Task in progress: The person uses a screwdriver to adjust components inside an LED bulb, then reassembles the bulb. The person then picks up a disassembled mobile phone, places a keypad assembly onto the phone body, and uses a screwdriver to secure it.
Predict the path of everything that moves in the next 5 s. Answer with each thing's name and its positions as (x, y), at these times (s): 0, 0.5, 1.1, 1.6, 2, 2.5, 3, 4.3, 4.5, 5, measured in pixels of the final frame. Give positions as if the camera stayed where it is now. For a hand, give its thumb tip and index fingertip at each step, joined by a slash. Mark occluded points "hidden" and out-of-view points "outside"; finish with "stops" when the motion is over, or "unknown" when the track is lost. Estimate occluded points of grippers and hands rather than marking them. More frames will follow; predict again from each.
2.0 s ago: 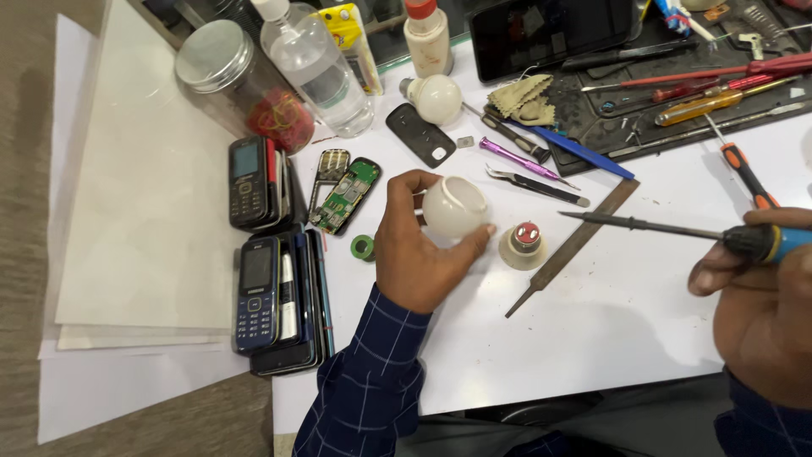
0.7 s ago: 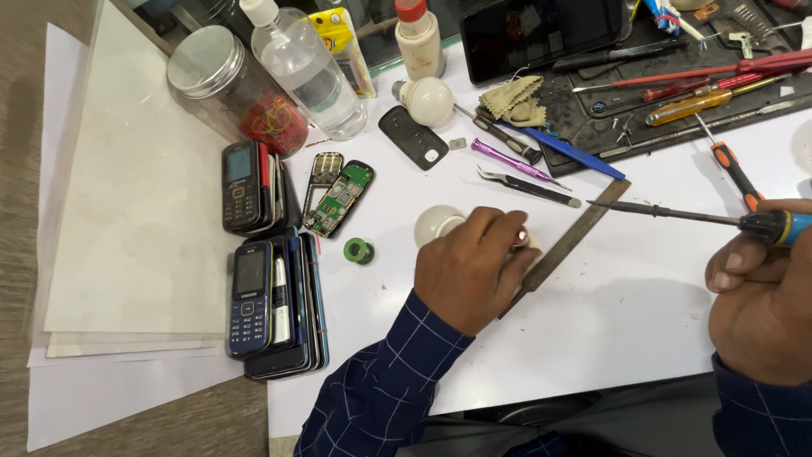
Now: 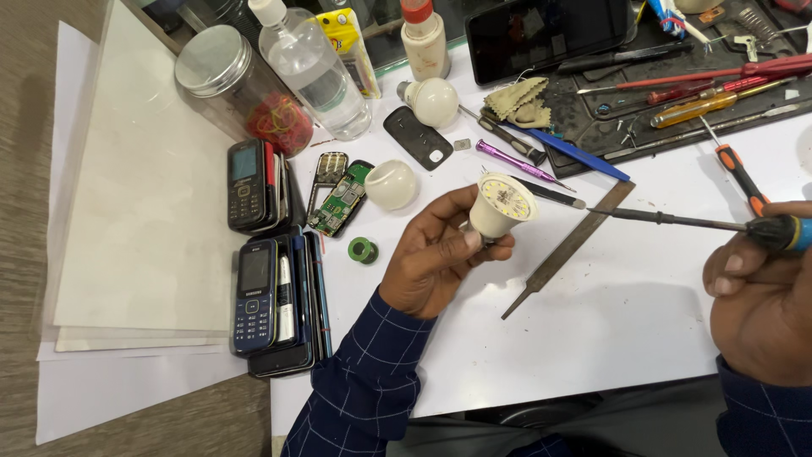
LED bulb body with circuit board: (500, 208) (483, 227) (516, 265) (518, 271) stops
blue and yellow soldering iron (screwdriver-like tool): (743, 228) (713, 225) (714, 282) (705, 293) (704, 298) (704, 297) (696, 296) stops
left hand: (473, 234)/(490, 190) (516, 259)/(511, 226) (559, 277)/(532, 247) (559, 285)/(535, 255) stops
right hand: outside/(762, 246) (796, 237)/(752, 230) (764, 304)/(743, 274) (750, 316)/(733, 281) (752, 315)/(733, 277) (741, 320)/(724, 279) (741, 313)/(733, 277) (747, 307)/(736, 274) (750, 305)/(737, 271) (746, 301)/(735, 266)

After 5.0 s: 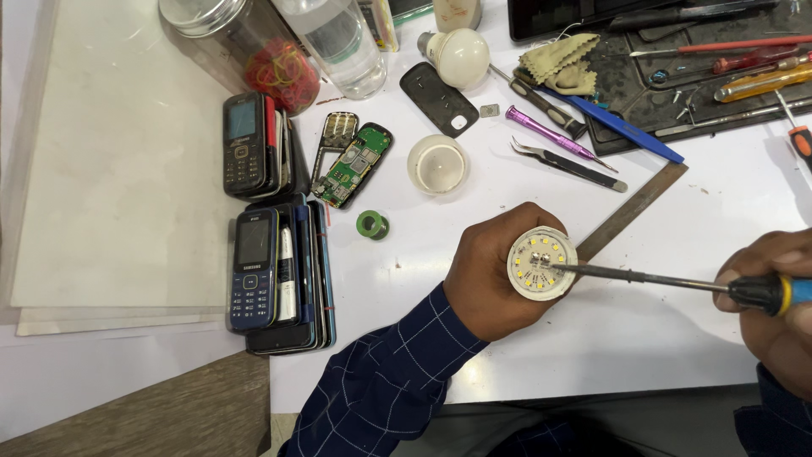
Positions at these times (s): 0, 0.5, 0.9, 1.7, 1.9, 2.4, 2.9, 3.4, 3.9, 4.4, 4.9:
LED bulb body with circuit board: (542, 263) (543, 264) (543, 261) (559, 250) (558, 252) (554, 259) stops
blue and yellow soldering iron (screwdriver-like tool): (726, 288) (726, 290) (744, 282) (734, 264) (734, 265) (734, 269) (740, 271) (738, 270) (741, 271) (738, 270) (754, 271)
left hand: (585, 275)/(564, 249) (583, 278)/(563, 249) (589, 270)/(565, 241) (570, 275)/(572, 220) (572, 278)/(572, 222) (570, 291)/(571, 236) stops
right hand: (781, 301)/(774, 263) (788, 303)/(778, 274) (763, 280)/(734, 291) (798, 285)/(787, 257) (795, 281)/(779, 242) (794, 284)/(778, 249) (806, 287)/(789, 253) (796, 286)/(785, 251) (805, 284)/(785, 250) (801, 283)/(781, 247) (770, 287)/(752, 280)

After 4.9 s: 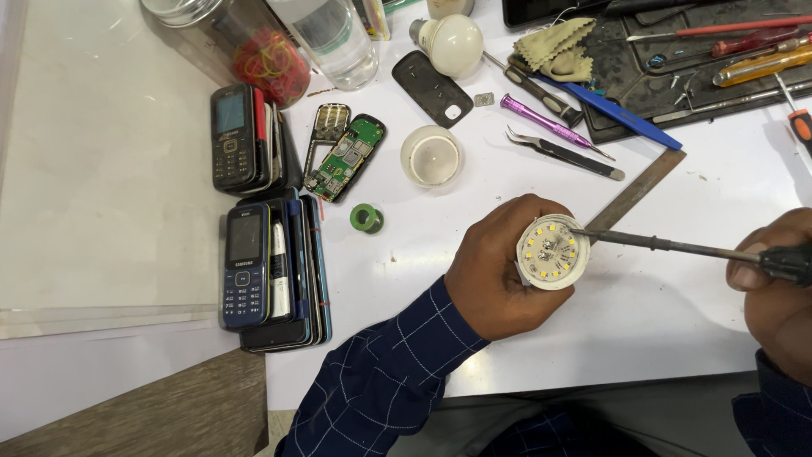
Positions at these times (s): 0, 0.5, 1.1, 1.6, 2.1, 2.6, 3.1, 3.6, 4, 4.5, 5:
blue and yellow soldering iron (screwdriver-like tool): (751, 258) (755, 274) (746, 279) (751, 278) (745, 280) (743, 262) (740, 263) (738, 263) (746, 262) (736, 263) (729, 263)
right hand: (767, 274)/(749, 267) (735, 258)/(722, 267) (760, 276)/(734, 272) (781, 288)/(758, 276) (792, 286)/(768, 267) (802, 283)/(779, 253) (806, 280)/(784, 243) (798, 279)/(777, 242) (777, 289)/(769, 249) (798, 277)/(792, 251) (788, 278)/(778, 244)

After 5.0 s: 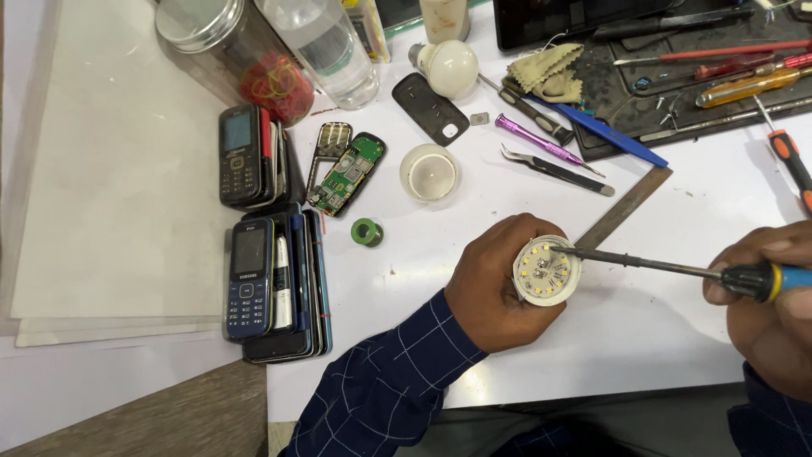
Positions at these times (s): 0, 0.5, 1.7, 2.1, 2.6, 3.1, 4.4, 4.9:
LED bulb body with circuit board: (547, 269) (544, 263) (552, 244) (549, 232) (551, 235) stops
blue and yellow soldering iron (screwdriver-like tool): (722, 275) (716, 270) (740, 229) (727, 242) (714, 250) stops
left hand: (564, 289)/(561, 249) (562, 285)/(558, 244) (567, 268)/(546, 224) (567, 261)/(548, 210) (565, 257)/(555, 208) (568, 262)/(557, 211) (563, 261)/(557, 212) (569, 261)/(558, 198)
right hand: (779, 291)/(768, 257) (771, 277)/(760, 243) (808, 253)/(782, 234) (800, 259)/(777, 245) (776, 259)/(761, 241) (771, 267)/(761, 244) (759, 265)/(756, 246) (761, 263)/(757, 242)

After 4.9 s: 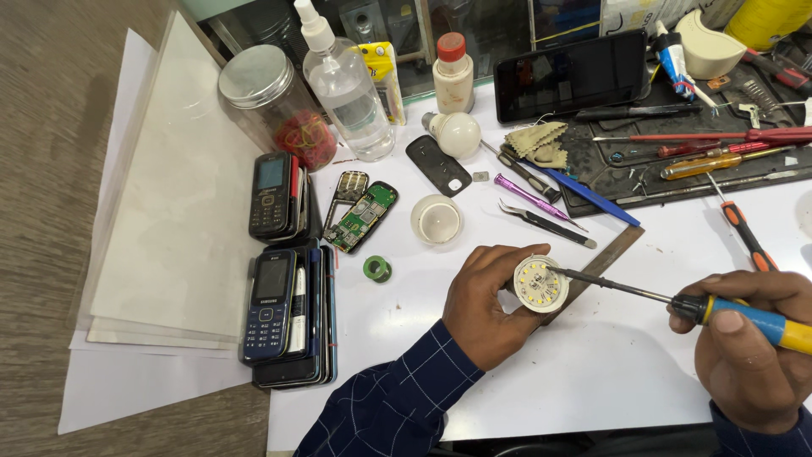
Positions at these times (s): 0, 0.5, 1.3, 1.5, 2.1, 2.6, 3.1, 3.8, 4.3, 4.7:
LED bulb body with circuit board: (540, 283) (543, 280) (546, 278) (545, 279) (547, 281) (549, 283) (547, 280) (535, 272) stops
blue and yellow soldering iron (screwdriver-like tool): (683, 305) (697, 307) (702, 312) (700, 312) (700, 314) (697, 312) (698, 316) (709, 303) (720, 296) (735, 286)
left hand: (558, 304)/(548, 247) (556, 308)/(546, 239) (560, 304)/(538, 254) (560, 304)/(538, 254) (557, 307)/(540, 258) (557, 309)/(545, 259) (560, 306)/(543, 256) (550, 298)/(529, 253) (539, 295)/(522, 250) (498, 302)/(505, 237)
right hand: (726, 315)/(723, 297) (748, 323)/(736, 305) (758, 332)/(747, 307) (758, 330)/(743, 303) (755, 333)/(741, 309) (747, 330)/(736, 304) (754, 330)/(739, 308) (763, 323)/(747, 306) (771, 326)/(757, 306) (779, 323)/(758, 304)

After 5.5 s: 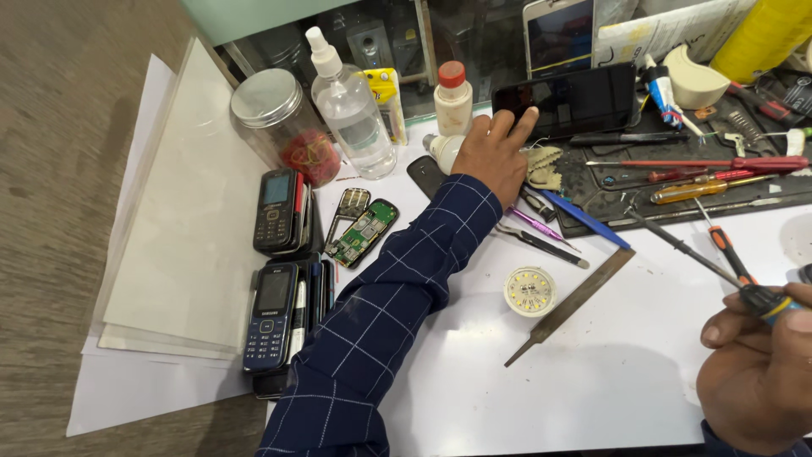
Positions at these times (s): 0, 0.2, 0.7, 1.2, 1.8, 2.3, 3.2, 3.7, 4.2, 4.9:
LED bulb body with circuit board: (529, 291) (529, 291) (529, 291) (529, 291) (529, 291) (533, 291) (525, 278) stops
blue and yellow soldering iron (screwdriver-like tool): (742, 289) (740, 289) (739, 290) (731, 291) (729, 297) (728, 292) (720, 291) (708, 320) (688, 325) (682, 322)
left hand: (509, 164)/(502, 162) (508, 157)/(503, 154) (499, 168)/(498, 168) (482, 285)/(513, 224) (539, 340)/(531, 245) (552, 342)/(530, 258) (542, 303)/(522, 252) (531, 302)/(528, 244) stops
right hand: (790, 328)/(773, 308) (790, 326)/(772, 308) (791, 323)/(771, 306) (783, 321)/(767, 305) (779, 324)/(762, 309) (778, 321)/(762, 309) (765, 329)/(762, 305) (768, 353)/(743, 326) (736, 342)/(729, 321) (722, 339)/(722, 307)

